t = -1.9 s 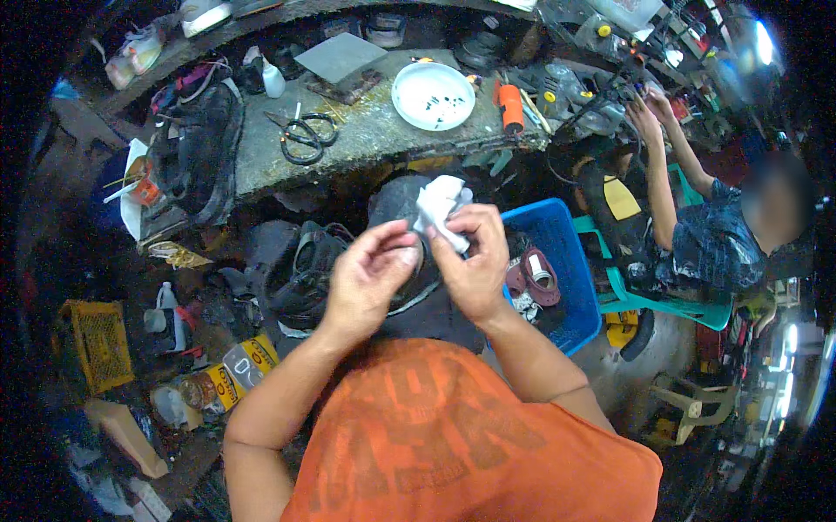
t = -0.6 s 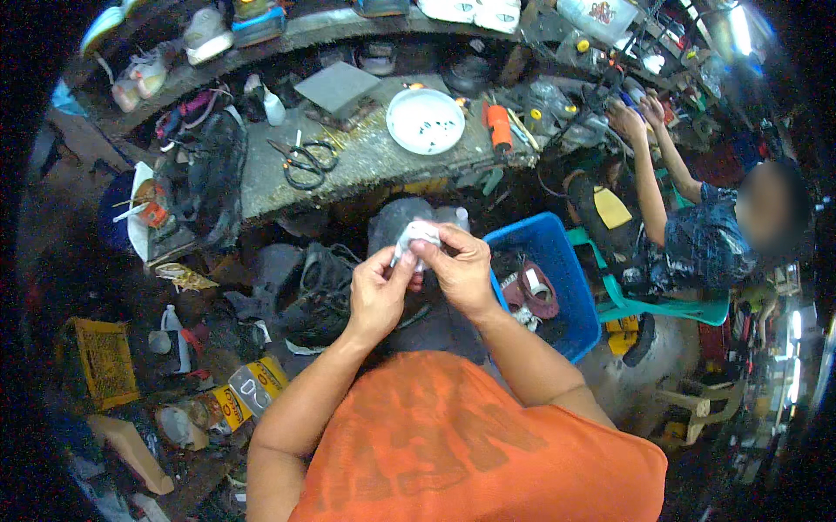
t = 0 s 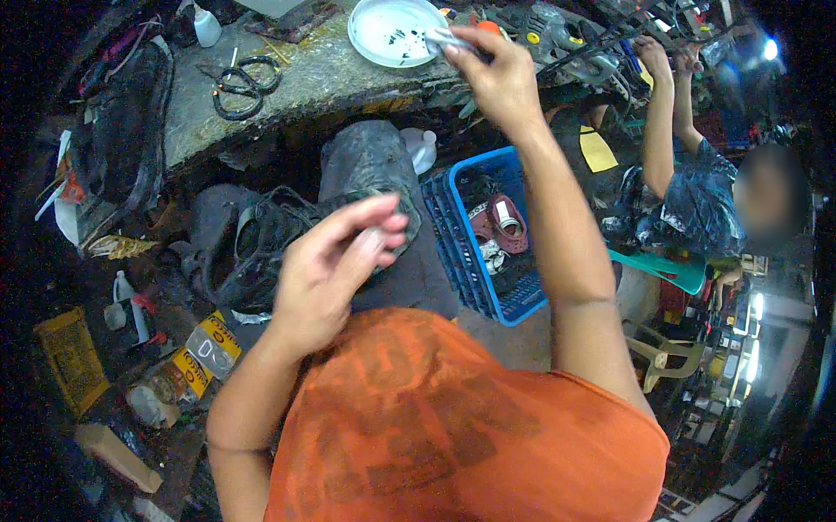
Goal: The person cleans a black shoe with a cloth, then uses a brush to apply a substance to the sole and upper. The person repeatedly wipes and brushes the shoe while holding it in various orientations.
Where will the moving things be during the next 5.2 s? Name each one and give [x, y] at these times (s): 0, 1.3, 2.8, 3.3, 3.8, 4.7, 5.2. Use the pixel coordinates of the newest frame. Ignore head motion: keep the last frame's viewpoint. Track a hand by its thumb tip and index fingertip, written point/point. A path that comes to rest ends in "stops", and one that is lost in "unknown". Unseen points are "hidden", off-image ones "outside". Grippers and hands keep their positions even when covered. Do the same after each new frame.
white cloth: [444, 39] [428, 14] [238, 287] [243, 190] [231, 216] [238, 202] [215, 193]
black high-top shoe: [272, 251] [272, 251] [219, 296] [238, 283] [253, 275] [264, 269] [259, 271]
left hand: [369, 232]/[384, 197] [180, 305]/[192, 274] [175, 218]/[152, 220] [182, 210]/[157, 212] [204, 197]/[178, 189] [210, 202]/[189, 192] [209, 211]/[190, 187]
right hand: [447, 52]/[446, 35] [434, 19]/[434, 8] [243, 292]/[231, 279] [238, 202]/[235, 181] [234, 217]/[223, 201] [239, 206]/[226, 189] [231, 200]/[217, 190]

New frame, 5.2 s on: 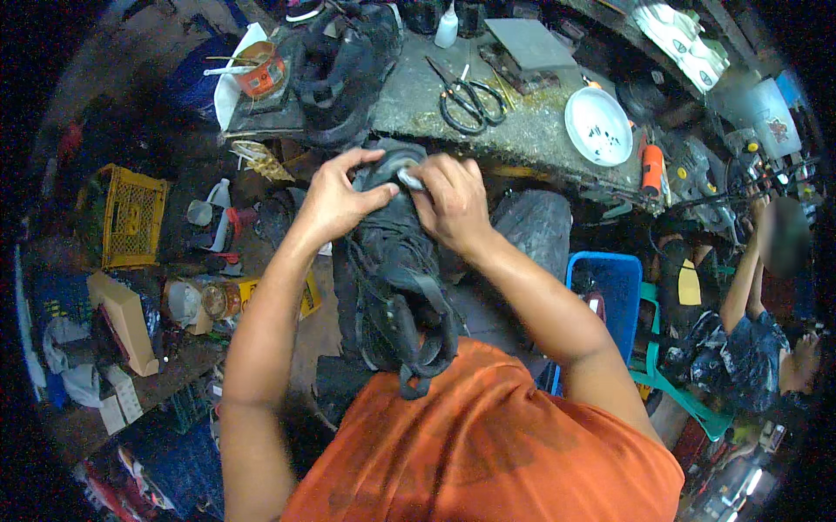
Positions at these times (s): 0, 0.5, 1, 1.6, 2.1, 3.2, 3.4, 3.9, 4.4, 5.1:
white cloth: [410, 179] [505, 140] [485, 184] [512, 191] [551, 237] [509, 217] [513, 219] [522, 258] [593, 256] [510, 235]
black high-top shoe: [396, 261] [376, 252] [332, 231] [356, 232] [427, 232] [403, 217] [422, 203] [427, 188] [447, 250] [438, 245]
left hand: [396, 189]/[380, 157] [384, 180]/[389, 143] [443, 314]/[452, 225] [425, 288]/[440, 217] [483, 288]/[508, 219] [475, 282]/[500, 221] [474, 282]/[500, 217] [473, 277]/[509, 216] [487, 289]/[507, 262] [495, 304]/[507, 283]
right hand: [419, 193]/[416, 177] [490, 158]/[499, 145] [482, 180]/[481, 178] [504, 193]/[509, 185] [547, 235]/[552, 225] [506, 238]/[517, 229] [506, 229]/[520, 221] [526, 252]/[537, 247] [592, 256]/[587, 242] [521, 250]/[528, 239]

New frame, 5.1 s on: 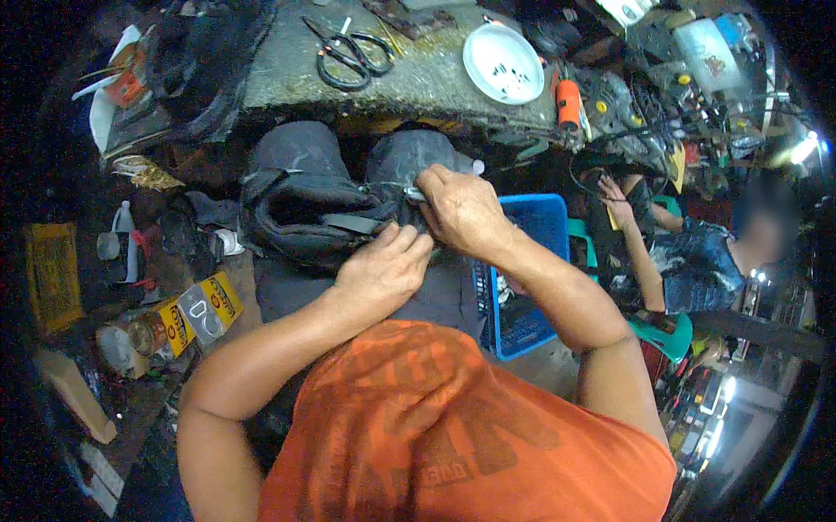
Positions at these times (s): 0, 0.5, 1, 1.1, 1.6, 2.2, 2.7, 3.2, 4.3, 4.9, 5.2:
white cloth: [414, 193] [440, 192] [468, 190] [472, 192] [401, 187] [398, 194] [419, 205] [415, 198] [517, 239] [596, 138] [570, 119]
black high-top shoe: [337, 219] [341, 208] [344, 201] [344, 211] [339, 224] [336, 215] [335, 211] [336, 211] [407, 218] [503, 218] [482, 241]
left hand: [411, 272]/[420, 247] [413, 264]/[417, 245] [404, 246]/[419, 214] [400, 245]/[420, 212] [393, 253]/[407, 218] [394, 251]/[402, 218] [400, 251]/[411, 219] [396, 248]/[413, 214] [377, 257]/[422, 162] [529, 246]/[542, 143] [552, 168]/[537, 118]
right hand: [429, 208]/[435, 194] [426, 204]/[428, 195] [460, 198]/[468, 192] [460, 200]/[467, 191] [419, 203]/[418, 187] [417, 204]/[413, 191] [434, 217]/[426, 200] [431, 214]/[424, 197] [524, 235]/[516, 233] [608, 144]/[602, 133] [595, 131]/[588, 115]

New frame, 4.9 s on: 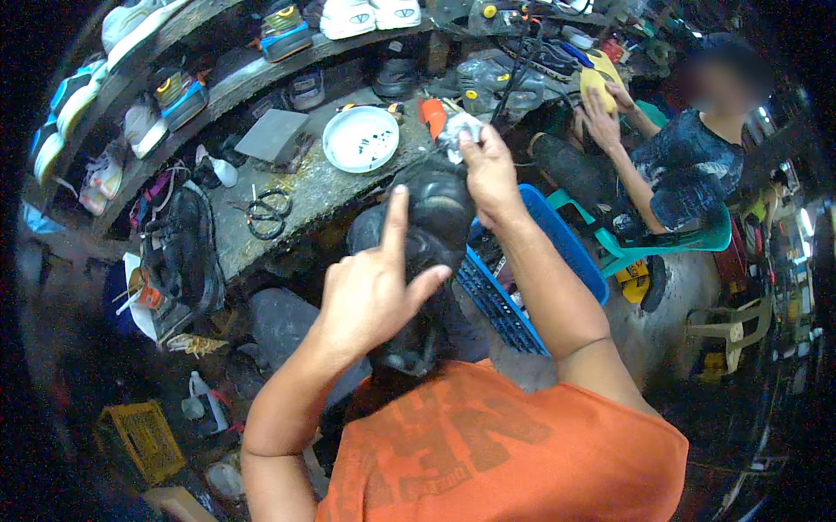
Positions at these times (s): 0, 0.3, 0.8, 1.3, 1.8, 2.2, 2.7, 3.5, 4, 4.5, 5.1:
white cloth: [458, 133] [425, 141] [463, 167] [438, 145] [413, 125] stops
black high-top shoe: [421, 254] [400, 284] [370, 289] [372, 286] [379, 283] [379, 309] [372, 307] [353, 299] [355, 304] [357, 299] [364, 292]
left hand: [427, 268]/[382, 191] [385, 208]/[374, 174] [351, 227]/[331, 201] [364, 246]/[329, 202] [370, 235]/[343, 201] [349, 239]/[330, 212] [340, 235]/[313, 196] [303, 201]/[310, 199] [302, 225]/[299, 209] [330, 270]/[323, 250] [341, 268]/[303, 244]
right hand: [457, 134]/[451, 128] [436, 136]/[426, 128] [462, 164]/[463, 157] [400, 117]/[418, 93] [379, 232]/[378, 179] [365, 248]/[376, 184] [358, 260]/[378, 178] [349, 288]/[359, 246] [355, 306]/[361, 282] [346, 280]/[346, 252] [370, 302]/[367, 274]

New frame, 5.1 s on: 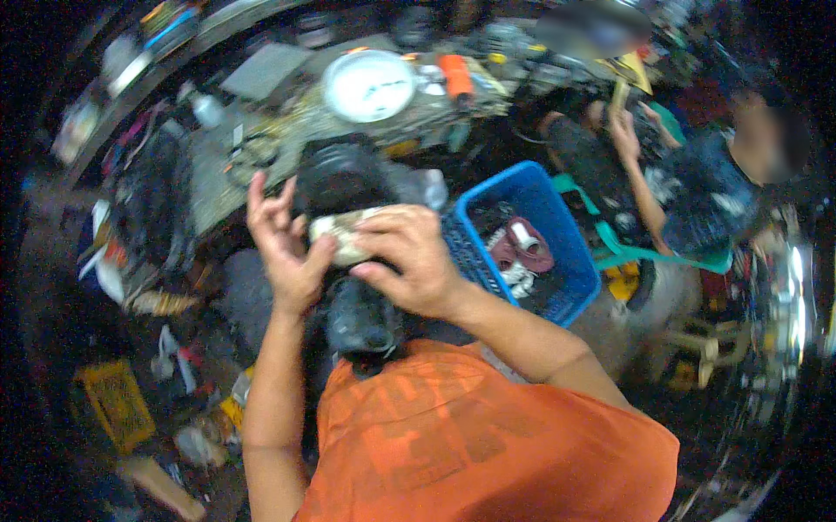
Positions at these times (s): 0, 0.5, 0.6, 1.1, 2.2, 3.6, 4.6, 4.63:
black high-top shoe: [353, 261] [358, 251] [357, 250] [226, 291] [254, 297] [196, 396] [219, 332] [222, 334]
thin brown glue brush: [92, 250] [92, 250] [92, 250] [92, 250] [92, 250] [92, 250] [85, 207] [85, 210]
left hand: [328, 230]/[287, 199] [351, 221]/[311, 188] [351, 224]/[315, 190] [189, 294]/[185, 257] [228, 295]/[206, 266] [173, 422]/[172, 377] [201, 345]/[195, 323] [202, 348]/[196, 326]
right hand: [359, 274]/[358, 242] [371, 248]/[365, 226] [371, 246]/[366, 226] [399, 191]/[396, 207] [294, 104]/[291, 75] [95, 211]/[89, 206] [87, 201]/[84, 194] [85, 202]/[84, 196]

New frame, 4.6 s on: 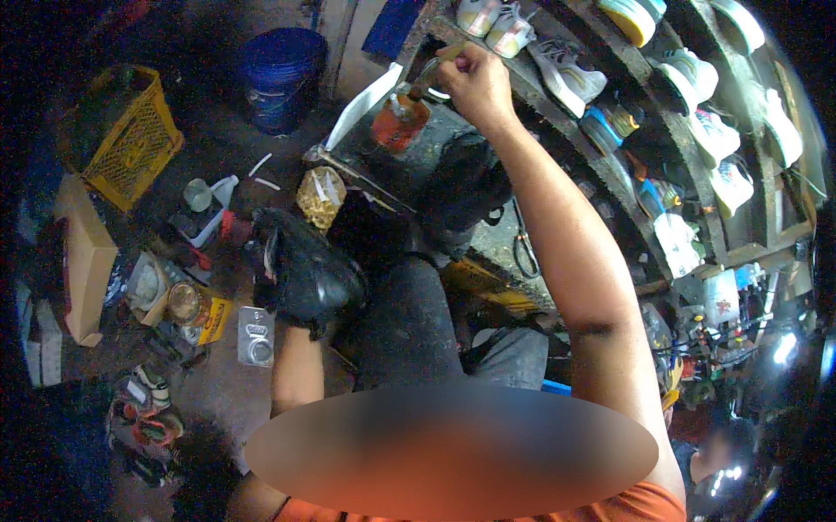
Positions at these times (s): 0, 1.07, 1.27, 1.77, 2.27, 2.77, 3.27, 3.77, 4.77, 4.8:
black high-top shoe: [303, 270] [243, 325] [238, 327] [226, 321] [247, 332] [295, 356] [288, 332] [234, 326] [181, 372] [184, 376]
thin brown glue brush: [434, 69] [297, 221] [309, 217] [495, 278] [600, 227] [616, 226] [571, 142] [413, 104] [407, 180] [388, 207]
left hand: [274, 254]/[290, 235] [215, 286]/[237, 262] [209, 298]/[229, 272] [225, 321]/[251, 291] [255, 298]/[279, 272] [268, 315]/[291, 288] [259, 308]/[246, 292] [221, 329]/[179, 296] [197, 294]/[167, 219] [200, 298]/[169, 228]
right hand: [440, 67]/[439, 59] [305, 232]/[300, 218] [319, 228]/[317, 219] [505, 288]/[506, 273] [598, 224]/[598, 220] [618, 226]/[616, 221] [578, 153]/[570, 134] [417, 95]/[416, 89] [445, 168]/[433, 157] [421, 208]/[408, 193]

